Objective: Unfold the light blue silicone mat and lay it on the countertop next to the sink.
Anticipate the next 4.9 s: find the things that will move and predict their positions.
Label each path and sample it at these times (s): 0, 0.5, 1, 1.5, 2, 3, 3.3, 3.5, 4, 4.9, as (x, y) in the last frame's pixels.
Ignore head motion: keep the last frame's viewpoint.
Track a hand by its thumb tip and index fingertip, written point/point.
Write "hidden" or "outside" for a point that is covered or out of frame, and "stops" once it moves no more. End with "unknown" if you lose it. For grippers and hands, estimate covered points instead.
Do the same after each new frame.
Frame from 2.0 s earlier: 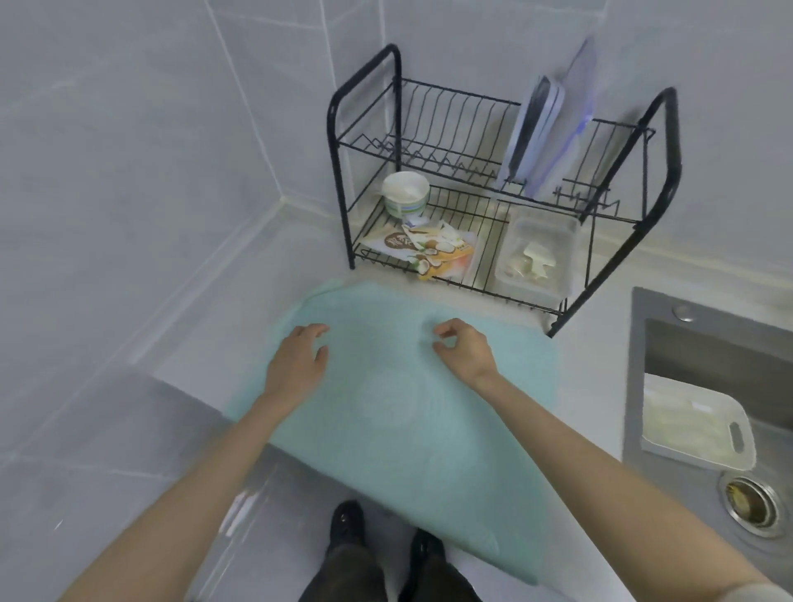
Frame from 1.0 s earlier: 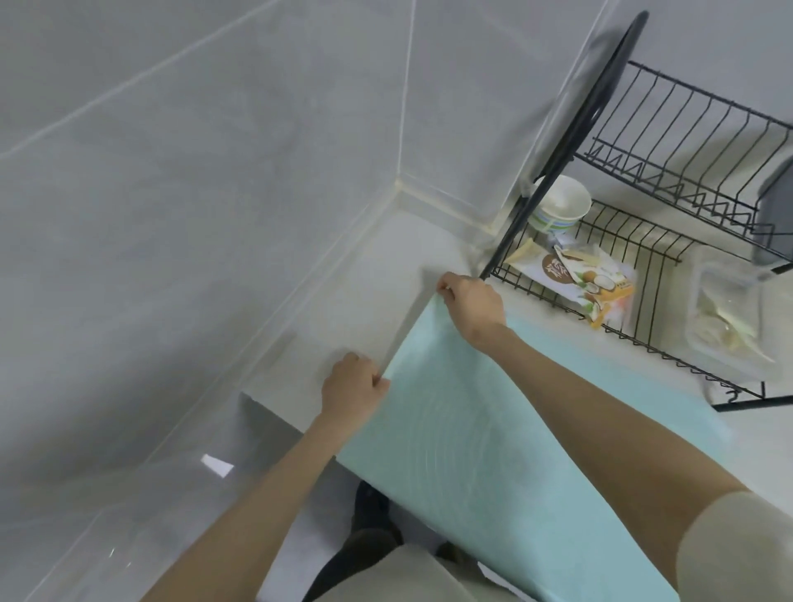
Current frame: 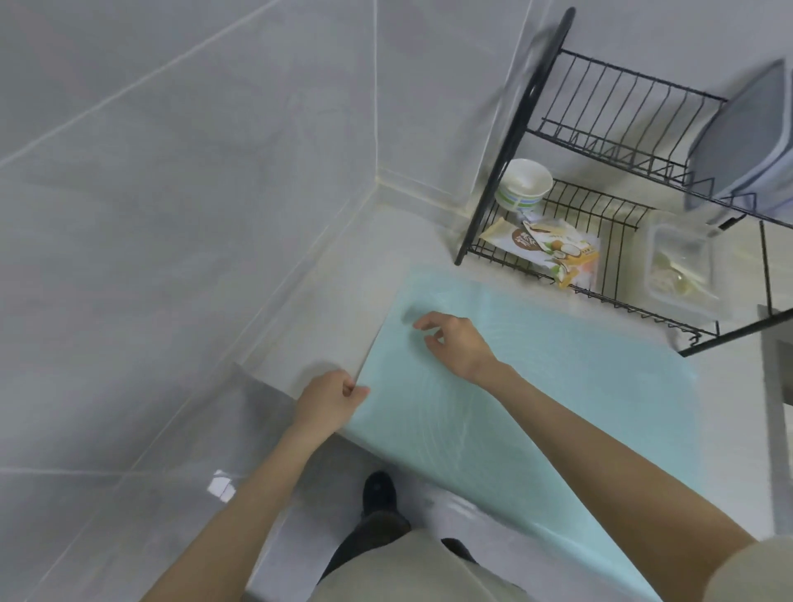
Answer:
light blue silicone mat: (527, 410) (525, 430) (519, 427) (513, 436) (516, 409) (508, 398) (508, 394) (510, 395) (518, 405) (500, 412)
left hand: (365, 387)/(352, 401) (336, 426)/(328, 441) (334, 418)/(325, 429) (334, 409)/(327, 418) (369, 338)/(367, 329) (403, 299)/(402, 306) (398, 300)/(393, 307) (391, 303)/(389, 298) (455, 333)/(460, 311) (563, 366)/(569, 343)
right hand: (433, 339)/(416, 330) (473, 445)/(455, 423) (459, 480)/(449, 444) (455, 469)/(447, 442) (446, 328)/(438, 314) (440, 263)/(438, 263) (444, 265)/(437, 262) (452, 275)/(437, 264) (549, 338)/(538, 326) (680, 366)/(678, 374)

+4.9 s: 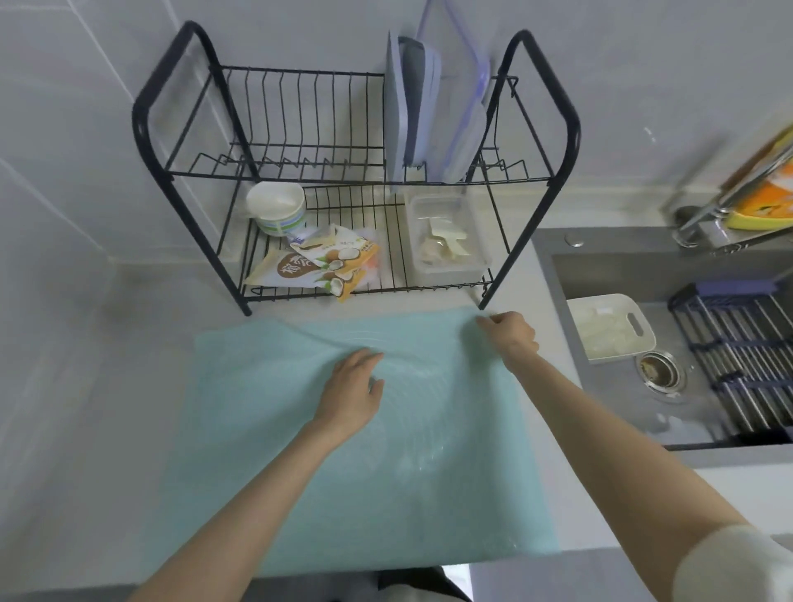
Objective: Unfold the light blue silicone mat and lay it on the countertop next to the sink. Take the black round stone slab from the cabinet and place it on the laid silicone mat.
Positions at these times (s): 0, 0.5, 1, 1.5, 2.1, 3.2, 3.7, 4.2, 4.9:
left hand: (377, 375)/(378, 348) (383, 377)/(382, 347) (346, 371)/(343, 345) (215, 352)/(189, 345) (203, 322)/(197, 334) (240, 336)/(252, 321) (478, 411)/(496, 389) outside unknown
right hand: (480, 318)/(485, 325) (500, 314)/(498, 319) (487, 323)/(492, 313) (387, 344)/(375, 330) (321, 361)/(307, 343) (364, 367)/(360, 342) (600, 495)/(601, 457) outside unknown

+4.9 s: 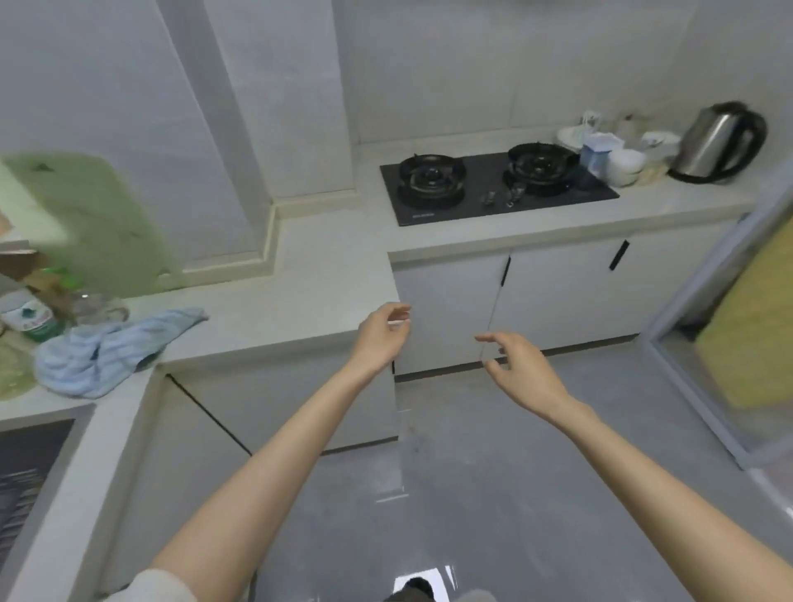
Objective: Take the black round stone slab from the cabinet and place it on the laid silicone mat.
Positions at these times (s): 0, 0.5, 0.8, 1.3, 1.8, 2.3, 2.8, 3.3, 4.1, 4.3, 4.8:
white cabinet door with black handle: (446, 310) (446, 310) (446, 310) (446, 310) (446, 310) (435, 320) (408, 343) (391, 361) (350, 391) stops
left hand: (404, 321)/(410, 307) (493, 251)/(493, 247) (508, 241)/(504, 240) (518, 250)/(504, 251) (519, 268)/(513, 261) (539, 273)/(528, 290) (499, 326)/(499, 348) (429, 363)/(423, 373) (450, 338)/(434, 335) (470, 324)/(457, 321) (465, 331)/(457, 327)
right hand: (486, 360)/(477, 338) (559, 254)/(551, 240) (576, 223)/(564, 210) (546, 225)/(531, 214) (543, 239)/(523, 228) (551, 246)/(529, 240) (527, 291)/(502, 288) (483, 328)/(461, 325) (503, 318)/(483, 315) (516, 311)/(498, 307) (504, 324)/(490, 322)

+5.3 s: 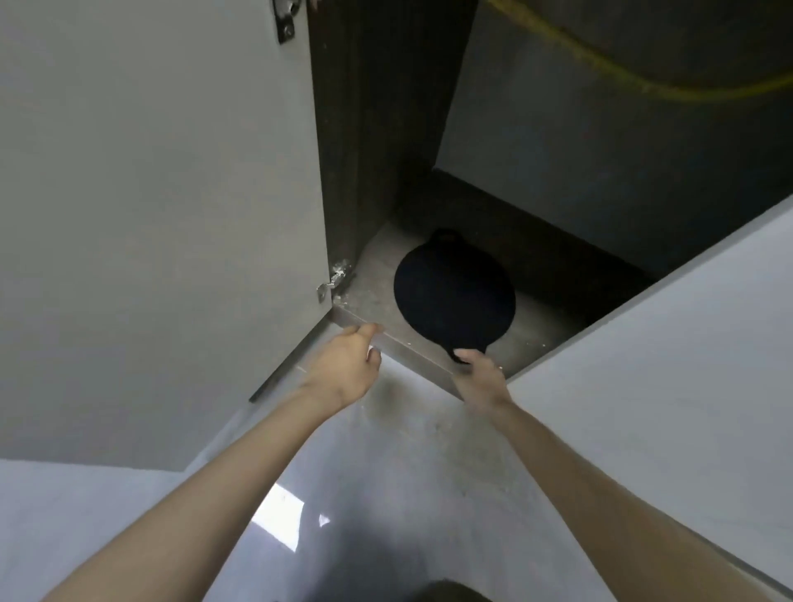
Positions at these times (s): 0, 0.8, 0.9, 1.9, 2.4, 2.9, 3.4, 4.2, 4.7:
black round slab with handles: (455, 294) (452, 305) (450, 308) (421, 355) (411, 354) (330, 434) hidden hidden hidden
left hand: (373, 342)/(378, 321) (393, 359)/(395, 346) (388, 361)/(392, 352) (360, 398)/(364, 377) (343, 401)/(350, 384) outside/(157, 584) unknown
right hand: (461, 375)/(458, 352) (450, 390)/(447, 352) (443, 392)/(434, 354) (437, 449)/(403, 411) (453, 419)/(391, 386) (417, 509)/(271, 500) unknown

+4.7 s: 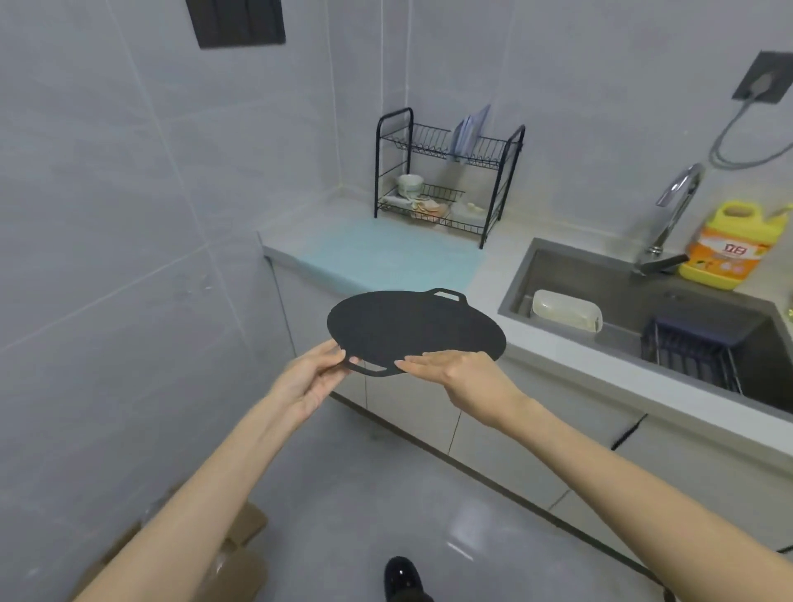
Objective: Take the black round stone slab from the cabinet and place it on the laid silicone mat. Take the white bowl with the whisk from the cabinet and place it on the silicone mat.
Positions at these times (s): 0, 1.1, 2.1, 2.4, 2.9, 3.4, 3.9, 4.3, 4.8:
black round slab with handles: (416, 329) (332, 219) (333, 227) (335, 230) (335, 230) (335, 230) hidden hidden hidden
left hand: (347, 358)/(356, 340) (292, 238)/(296, 232) (289, 235)/(288, 237) (300, 229)/(303, 226) (364, 201)/(366, 199) (454, 225)/(460, 219) (668, 408)/(688, 400) outside outside
right hand: (463, 373)/(397, 360) (350, 234)/(318, 230) (341, 248)/(325, 241) (358, 244)/(347, 234) (421, 230)/(412, 214) (519, 279)/(520, 253) (763, 598)/(787, 543) unknown

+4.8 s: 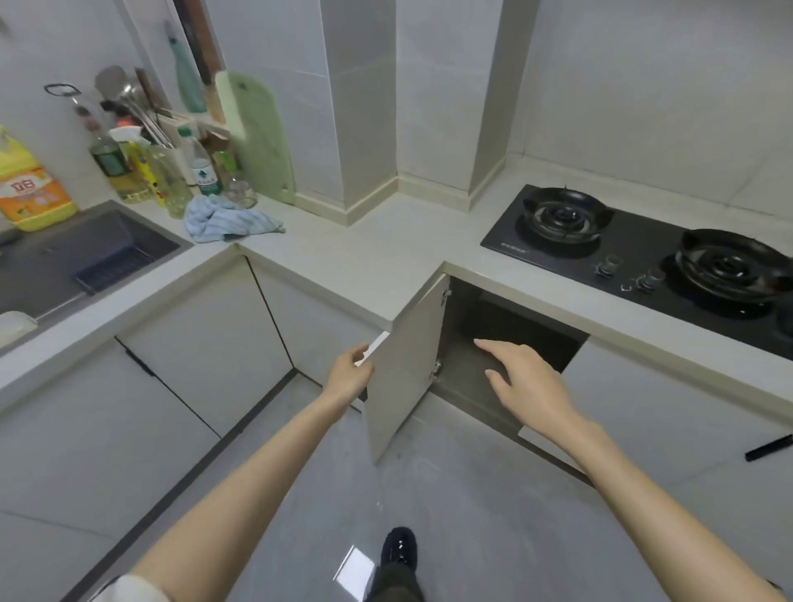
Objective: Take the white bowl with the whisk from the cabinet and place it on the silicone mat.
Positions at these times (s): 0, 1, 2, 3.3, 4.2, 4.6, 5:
white cabinet door with black handle: (404, 366) (426, 367) (481, 345) (489, 347) stops
white cabinet door with black handle: (750, 509) (750, 509) (750, 509) (750, 509) (750, 509) outside outside
left hand: (368, 364)/(366, 345) (441, 360)/(430, 360) (562, 324)/(568, 324) (713, 336)/(718, 332) (774, 407)/(786, 388) (771, 424)/(787, 396) outside
right hand: (488, 369)/(476, 335) (518, 314)/(510, 288) (640, 342)/(613, 315) outside/(792, 377) outside/(789, 444) outside outside

